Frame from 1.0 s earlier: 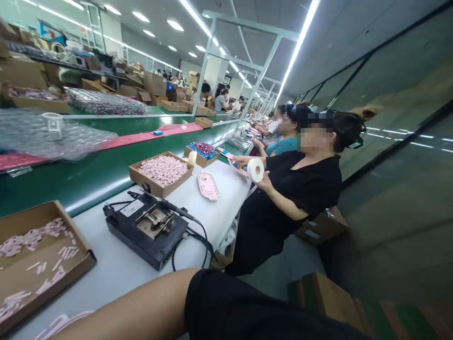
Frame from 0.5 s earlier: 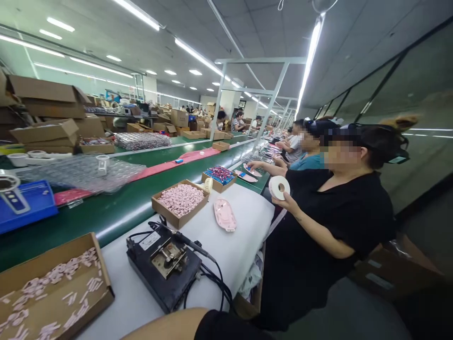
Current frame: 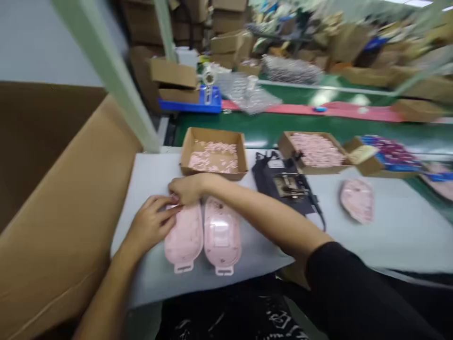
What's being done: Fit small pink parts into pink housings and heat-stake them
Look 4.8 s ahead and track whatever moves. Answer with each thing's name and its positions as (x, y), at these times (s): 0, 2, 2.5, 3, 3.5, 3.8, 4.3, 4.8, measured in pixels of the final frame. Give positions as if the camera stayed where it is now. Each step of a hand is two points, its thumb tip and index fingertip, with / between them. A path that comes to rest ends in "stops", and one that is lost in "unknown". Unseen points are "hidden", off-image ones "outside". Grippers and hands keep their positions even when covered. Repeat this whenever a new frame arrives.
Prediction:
soldering iron: hidden (307, 182) (343, 184) (275, 194) (212, 204) (208, 202) stops
right hand: (176, 209)/(174, 204) (306, 169)/(304, 175) (340, 161)/(338, 164) unknown

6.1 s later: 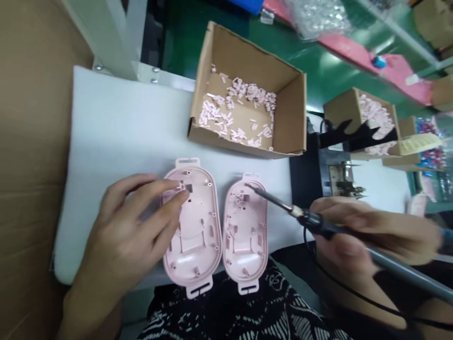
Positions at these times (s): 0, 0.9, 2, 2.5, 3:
soldering iron: hidden (348, 225) (338, 225) stops
pink oval housing: (191, 228) (191, 203) stops
left hand: (177, 212)/(188, 201) (237, 211)/(244, 200) stops

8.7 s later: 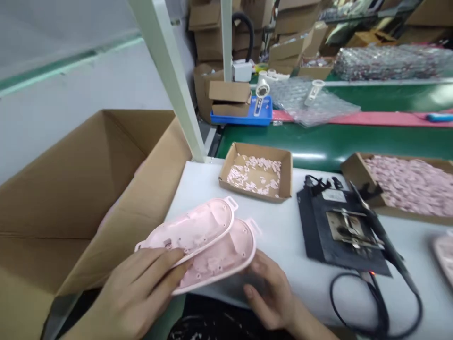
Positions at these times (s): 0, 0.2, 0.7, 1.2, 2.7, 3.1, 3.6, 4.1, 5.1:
pink oval housing: hidden (220, 246) (215, 237) (213, 235) (213, 243) (215, 244) (216, 243) (215, 245) (214, 240)
pink oval housing: (219, 257) (241, 260) (248, 230) (252, 238) stops
right hand: (254, 283)/(248, 264) (259, 281)/(252, 259) (253, 265)/(255, 245) (250, 175)/(250, 176) (215, 210)/(214, 199) (219, 211)/(214, 199) (219, 213)/(213, 202) (219, 202)/(215, 194) (231, 162)/(235, 158)

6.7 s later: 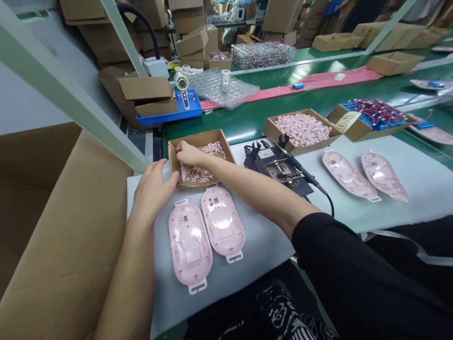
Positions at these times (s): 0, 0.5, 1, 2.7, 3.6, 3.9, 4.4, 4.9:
shallow cardboard tray of small pink parts: (202, 159) (201, 157) (196, 160) hidden (188, 162) (188, 165) (189, 165) (191, 163)
left hand: (174, 174)/(166, 162) (176, 167)/(169, 169) (184, 182)/(179, 167) unknown
right hand: (172, 157)/(176, 153) (180, 179)/(183, 174) (185, 162)/(188, 156) unknown

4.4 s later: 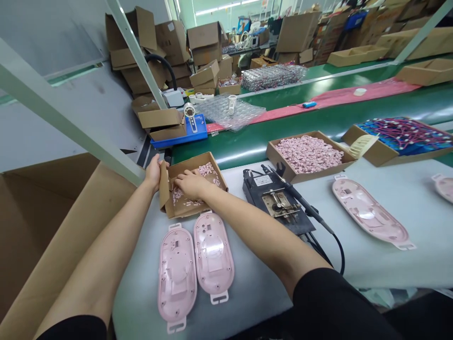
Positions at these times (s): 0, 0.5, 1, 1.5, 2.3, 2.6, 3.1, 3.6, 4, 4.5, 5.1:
pink oval housing: (214, 254) (214, 254) (214, 254) (214, 254) (215, 240) (216, 223) (220, 271) (216, 272) (217, 273) (215, 276) (202, 277)
shallow cardboard tray of small pink parts: (193, 185) (194, 184) (194, 186) (196, 186) (204, 184) stops
left hand: (160, 153)/(169, 162) (173, 169)/(163, 157) (175, 177)/(168, 169) (179, 176)/(173, 169) unknown
right hand: (181, 192)/(178, 185) (183, 181)/(185, 173) (188, 191)/(192, 186) (180, 185)/(184, 181) (214, 237)/(211, 231) (213, 234)/(211, 234) (219, 245)/(211, 241) (220, 242)/(211, 237) (219, 235)/(208, 231) (212, 233)/(203, 229) (195, 189)/(193, 190)

